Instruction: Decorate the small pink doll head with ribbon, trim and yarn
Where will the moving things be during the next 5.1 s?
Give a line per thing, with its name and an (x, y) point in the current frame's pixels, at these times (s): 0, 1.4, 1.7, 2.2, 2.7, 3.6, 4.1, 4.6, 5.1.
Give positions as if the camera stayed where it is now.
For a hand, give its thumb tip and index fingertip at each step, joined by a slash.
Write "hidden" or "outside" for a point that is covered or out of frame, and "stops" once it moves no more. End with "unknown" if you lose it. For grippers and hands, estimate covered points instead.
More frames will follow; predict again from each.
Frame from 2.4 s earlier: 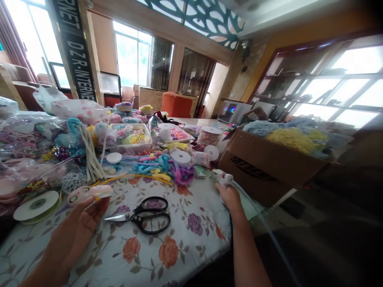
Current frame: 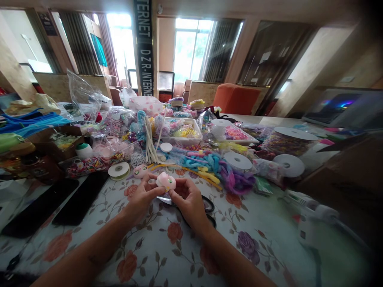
small pink doll head: (166, 182) (166, 182) (163, 182) (161, 181) (161, 179) (159, 181) (168, 187) stops
left hand: (165, 186)/(159, 179) (166, 189)/(163, 176) (162, 186)/(161, 175) (158, 185)/(159, 175) (161, 183)/(158, 173) (152, 177)/(164, 176) (171, 197)/(165, 181) (169, 198)/(166, 181) (167, 200)/(164, 182)
right hand: (168, 189)/(171, 183) (165, 193)/(167, 183) (164, 198)/(164, 184) (164, 199)/(162, 184) (180, 182)/(176, 181) (175, 182)/(175, 187) (172, 190)/(173, 174) (169, 192)/(172, 177) (170, 194)/(172, 177)

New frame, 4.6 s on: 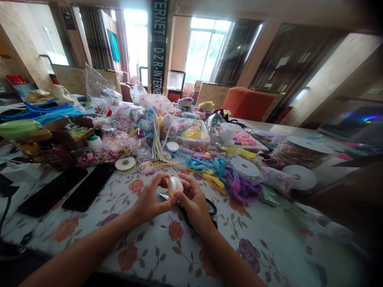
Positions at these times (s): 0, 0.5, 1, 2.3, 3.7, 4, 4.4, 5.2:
left hand: (174, 197)/(171, 180) (171, 198)/(170, 180) (174, 195)/(171, 177) (167, 188)/(172, 179) (166, 191)/(171, 183) (167, 189)/(172, 181) (166, 192)/(171, 180) (171, 196)/(171, 181)

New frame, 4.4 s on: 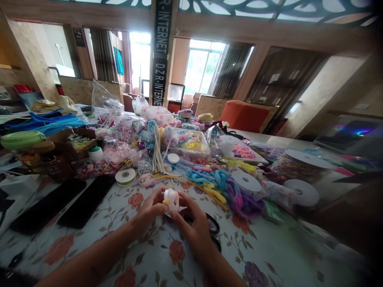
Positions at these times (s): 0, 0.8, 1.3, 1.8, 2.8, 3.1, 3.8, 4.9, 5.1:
left hand: (167, 208)/(172, 195) (172, 212)/(171, 196) (172, 216)/(169, 197) (174, 212)/(169, 192) (166, 191)/(164, 195) (160, 185)/(164, 193) (172, 207)/(175, 187) (165, 199)/(168, 193) (165, 197)/(169, 192)
right hand: (173, 211)/(176, 192) (173, 211)/(174, 192) (172, 215)/(174, 193) (175, 209)/(179, 186) (171, 212)/(177, 189) (173, 211)/(180, 187) (171, 212)/(180, 190) (170, 219)/(175, 190) (170, 219)/(175, 190)

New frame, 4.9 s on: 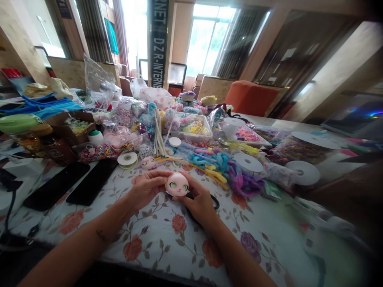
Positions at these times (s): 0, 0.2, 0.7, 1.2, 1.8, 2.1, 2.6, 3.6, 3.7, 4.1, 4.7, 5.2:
small pink doll head: (177, 184) (177, 184) (180, 179) (179, 182) (180, 182) (179, 183) (180, 185) (182, 181) (182, 182) (182, 184) (180, 181) (183, 176)
left hand: (168, 178)/(171, 173) (168, 176)/(172, 172) (171, 176)/(173, 173) (170, 180)/(171, 176) (172, 179)/(171, 177) (171, 182)/(170, 178) (170, 182)/(172, 184) (171, 180)/(173, 179) (170, 179)/(173, 179) (171, 182)/(175, 183) (171, 175)/(175, 171) (172, 180)/(174, 170)
right hand: (173, 196)/(178, 170) (173, 196)/(177, 170) (176, 191)/(177, 172) (175, 196)/(176, 173) (175, 195)/(176, 174) (174, 196)/(175, 174) (176, 200)/(177, 176) (180, 196)/(184, 170) (180, 197)/(183, 170) (181, 200)/(183, 171) (175, 194)/(182, 169) (180, 190)/(187, 170)

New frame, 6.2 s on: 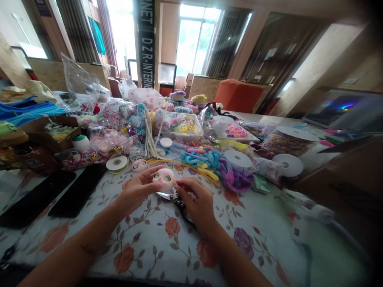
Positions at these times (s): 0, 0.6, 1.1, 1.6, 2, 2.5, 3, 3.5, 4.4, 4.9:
small pink doll head: (164, 180) (165, 182) (165, 183) (166, 184) (166, 182) (165, 181) (165, 181) (167, 181) (168, 185) (172, 190)
left hand: (161, 183)/(163, 167) (164, 187)/(165, 168) (163, 189)/(165, 169) (164, 192)/(166, 170) (163, 189)/(165, 168) (164, 189)/(164, 167) (164, 188)/(163, 166) (165, 189)/(164, 167) (170, 197)/(168, 172) (172, 203)/(170, 184)
right hand: (177, 186)/(175, 182) (179, 186)/(174, 186) (180, 186)/(176, 187) (179, 189)/(177, 189) (178, 187)/(176, 186) (178, 184)/(177, 184) (179, 184)/(177, 181) (176, 183)/(179, 187) (179, 185)/(181, 189) (180, 177)/(179, 185)

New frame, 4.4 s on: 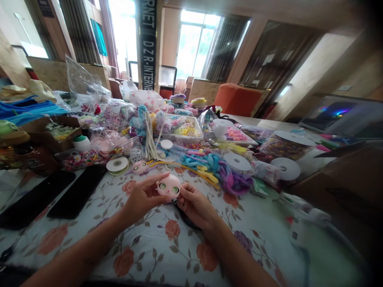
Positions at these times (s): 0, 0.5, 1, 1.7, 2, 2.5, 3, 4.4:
small pink doll head: (169, 187) (172, 192) (173, 194) (173, 190) (168, 185) (166, 184) (173, 188) (151, 173)
black-handled scissors: (183, 210) (183, 210) (183, 210) (183, 210) (183, 210) (183, 210) (183, 210) (185, 185)
left hand: (171, 199)/(169, 174) (172, 205)/(171, 186) (172, 204)/(173, 189) (169, 199)/(173, 189) (167, 194)/(164, 178) (170, 192)/(163, 172) (170, 197)/(175, 176) (146, 167)/(153, 168)
right hand: (180, 187)/(181, 191) (181, 180)/(180, 187) (184, 181)/(182, 190) (184, 181)/(180, 179) (185, 181)/(184, 177) (169, 194)/(174, 174) (170, 196)/(176, 177) (178, 196)/(176, 186)

